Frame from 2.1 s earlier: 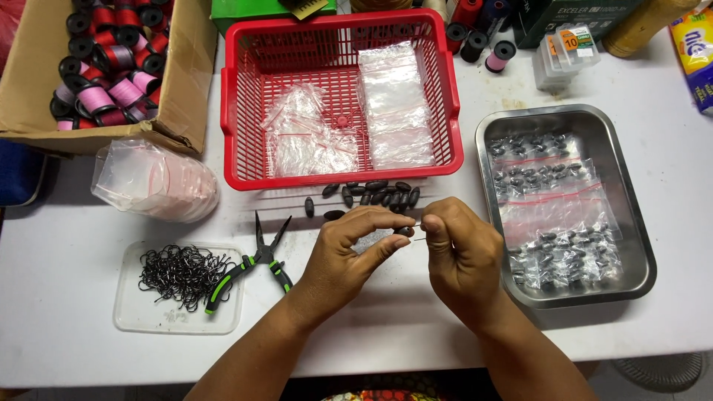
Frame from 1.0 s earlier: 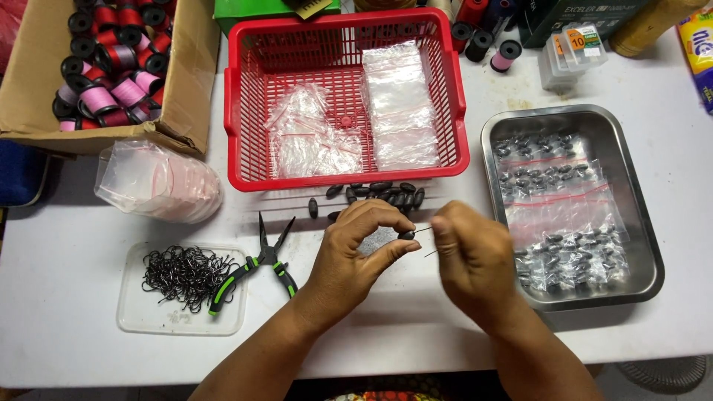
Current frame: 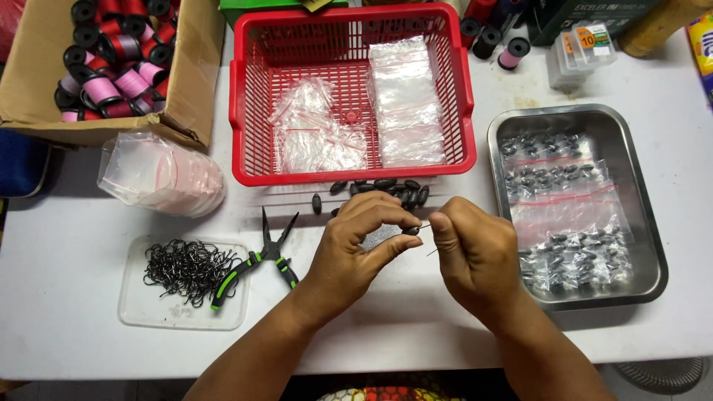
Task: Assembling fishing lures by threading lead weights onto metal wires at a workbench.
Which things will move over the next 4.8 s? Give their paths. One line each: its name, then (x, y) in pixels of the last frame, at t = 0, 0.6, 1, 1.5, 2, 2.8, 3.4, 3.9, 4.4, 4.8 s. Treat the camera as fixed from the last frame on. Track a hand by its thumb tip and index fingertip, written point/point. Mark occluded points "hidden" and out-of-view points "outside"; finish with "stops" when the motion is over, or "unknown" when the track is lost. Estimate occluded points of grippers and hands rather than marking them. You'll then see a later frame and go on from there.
oval lead sinker: (410, 231) (408, 232) (410, 232) (412, 235) (403, 224) (390, 216) (392, 210) (395, 210) (397, 213) (401, 218)
thin bent metal wire: (430, 234) (428, 240) (426, 244) (427, 250) (449, 231) (444, 224) (444, 225) (444, 224) (441, 220) (432, 224)
left hand: (420, 235)/(419, 221) (415, 235)/(421, 221) (413, 232)/(423, 220) (409, 237)/(421, 225) (404, 229)/(412, 214) (395, 219)/(397, 201) (394, 216)/(397, 192) (397, 219)/(404, 195) (403, 223)/(402, 201) (409, 226)/(405, 211)
right hand: (436, 211)/(441, 245) (414, 218)/(433, 253) (423, 219)/(439, 251) (414, 218)/(435, 253) (472, 210)/(473, 248) (479, 203)/(457, 238) (479, 208)/(453, 236) (476, 214)/(455, 236) (481, 214)/(452, 228) (462, 221)/(436, 231)

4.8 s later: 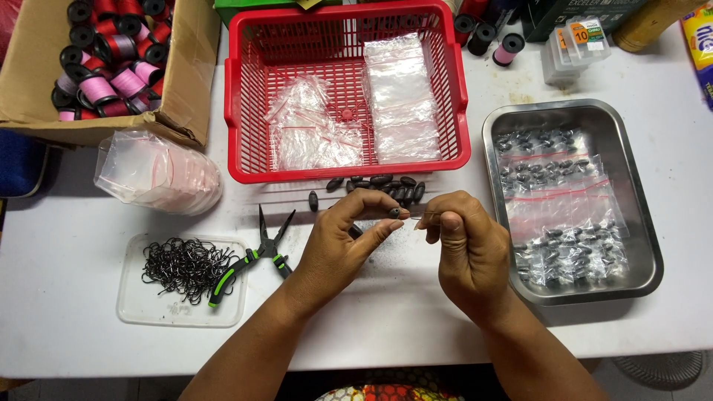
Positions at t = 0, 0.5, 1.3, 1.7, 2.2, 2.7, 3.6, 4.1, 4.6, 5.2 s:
thin bent metal wire: (424, 217) (416, 221) (409, 229) (417, 228) (417, 235) (418, 240) (419, 223) (418, 222) hidden hidden
right hand: (454, 214)/(429, 225) (437, 209)/(419, 225) (418, 212)/(417, 234) (424, 206)/(426, 231) (418, 208)/(423, 233) (421, 208)/(421, 237) (453, 213)/(435, 230) (447, 213)/(429, 229) (405, 211)/(411, 233) (421, 204)/(427, 233)

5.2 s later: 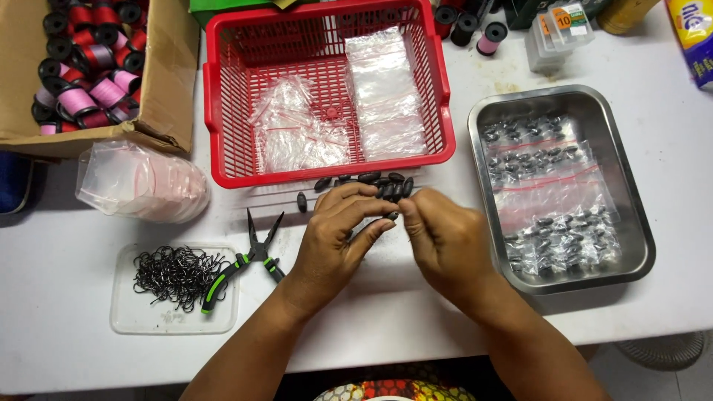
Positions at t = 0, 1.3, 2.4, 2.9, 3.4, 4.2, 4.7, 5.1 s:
oval lead sinker: (390, 215) (339, 191) (346, 187) (350, 193) (351, 195) (360, 201) (366, 201) (369, 201)
thin bent metal wire: hidden (401, 224) (393, 220) (390, 219) (387, 220) (400, 210) stops
left hand: (392, 218)/(396, 203) (343, 193)/(342, 177) (358, 192)/(349, 181) (360, 197)/(354, 187) (361, 200)/(353, 188) (363, 204)/(369, 189) (368, 205)/(375, 189) (370, 206)/(371, 183)
right hand: (404, 201)/(413, 229) (417, 216)/(415, 239) (401, 212)/(406, 237) (398, 211)/(406, 236) (395, 211)/(405, 237) (407, 201)/(412, 226) stops

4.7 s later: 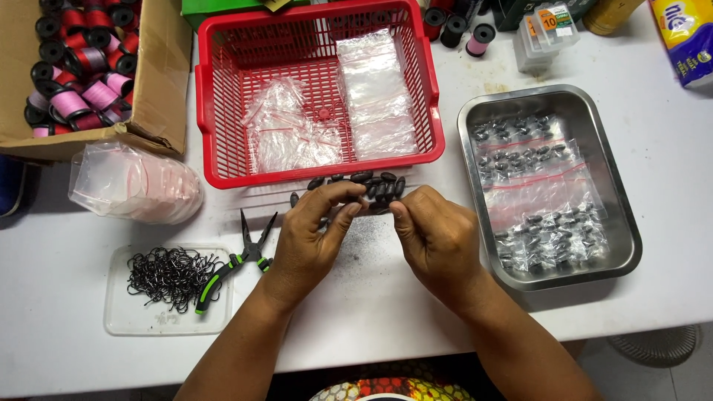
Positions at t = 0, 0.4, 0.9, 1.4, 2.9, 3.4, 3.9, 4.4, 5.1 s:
oval lead sinker: (355, 199) (358, 199) (360, 200) (360, 202) (368, 210) (372, 217) (376, 217) (383, 216) (368, 213)
thin bent metal wire: (385, 209) (386, 209) (387, 209) (386, 209) (390, 215) (388, 220) (386, 225) (394, 225) (430, 204)
left hand: (357, 203)/(364, 187) (359, 204)/(360, 182) (367, 209)/(363, 193) (368, 208)/(364, 195) (374, 218)/(372, 204) (380, 220)/(383, 209) (381, 219)/(386, 207) (384, 220)/(392, 207) (370, 215)/(374, 204)
right hand: (395, 199)/(398, 223) (393, 199)/(400, 223) (396, 200)/(400, 224) (393, 199)/(400, 225) (406, 205)/(395, 219) (378, 211)/(383, 229) (390, 204)/(394, 227) (401, 198)/(402, 223) (449, 180)/(441, 215)

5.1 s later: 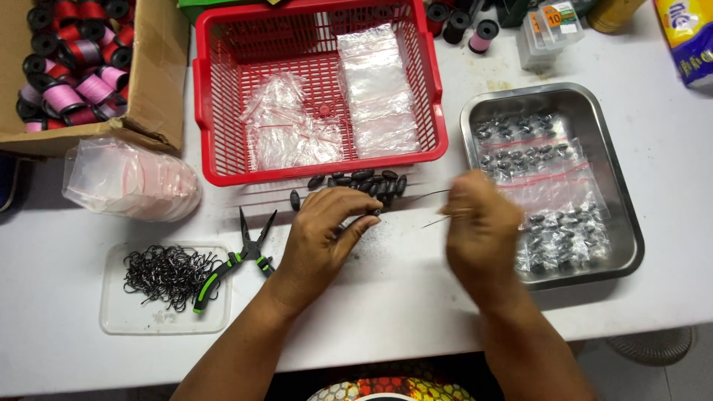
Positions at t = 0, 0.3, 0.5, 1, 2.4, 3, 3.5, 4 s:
oval lead sinker: (374, 212) (372, 205) (349, 192) (309, 180) (302, 177) (336, 204) (275, 179) (312, 193)
thin bent metal wire: (438, 204) (446, 201) (448, 197) (455, 179) (434, 145) (425, 157) (423, 176) (426, 174)
left hand: (376, 214)/(381, 203) (375, 212)/(376, 195) (346, 195)/(356, 173) (313, 183)/(318, 162) (302, 182)/(311, 168) (342, 209)/(334, 194) (273, 183)/(280, 161) (317, 198)/(312, 183)
right hand: (458, 179)/(448, 215) (492, 183)/(461, 216) (493, 179)/(462, 212) (491, 168)/(469, 184) (437, 128)/(441, 149) (419, 136)/(437, 136) (426, 149)/(431, 142) (375, 191)/(369, 182)

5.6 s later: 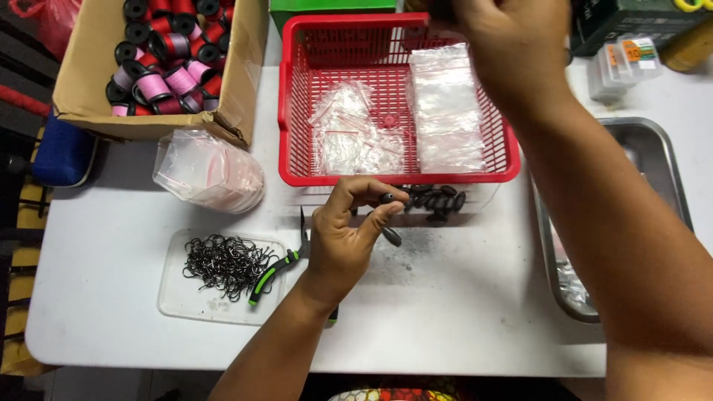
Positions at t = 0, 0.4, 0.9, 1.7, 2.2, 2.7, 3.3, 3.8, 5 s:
oval lead sinker: (388, 198) (407, 207) (418, 207) (421, 215) (420, 214) (426, 218) (424, 214) (423, 219) (422, 220)
dark sandpaper piece: (441, 9) (520, 134) (460, 206) (439, 213) (430, 226) (445, 206) (474, 195) (436, 224) (468, 201)
left hand: (396, 204)/(390, 193) (414, 217)/(410, 203) (418, 215)/(418, 204) (421, 219)/(424, 206) (416, 216)/(426, 209) (427, 224)/(428, 210) (422, 221)/(430, 203) (426, 225)/(425, 208) (425, 222)/(435, 212)
right hand: outside/(477, 9) (542, 142)/(545, 119) (464, 211)/(457, 182) (451, 224)/(434, 205) (446, 236)/(425, 222) (461, 215)/(445, 196) (487, 208)/(476, 187) (452, 231)/(433, 216) (481, 216)/(472, 194)

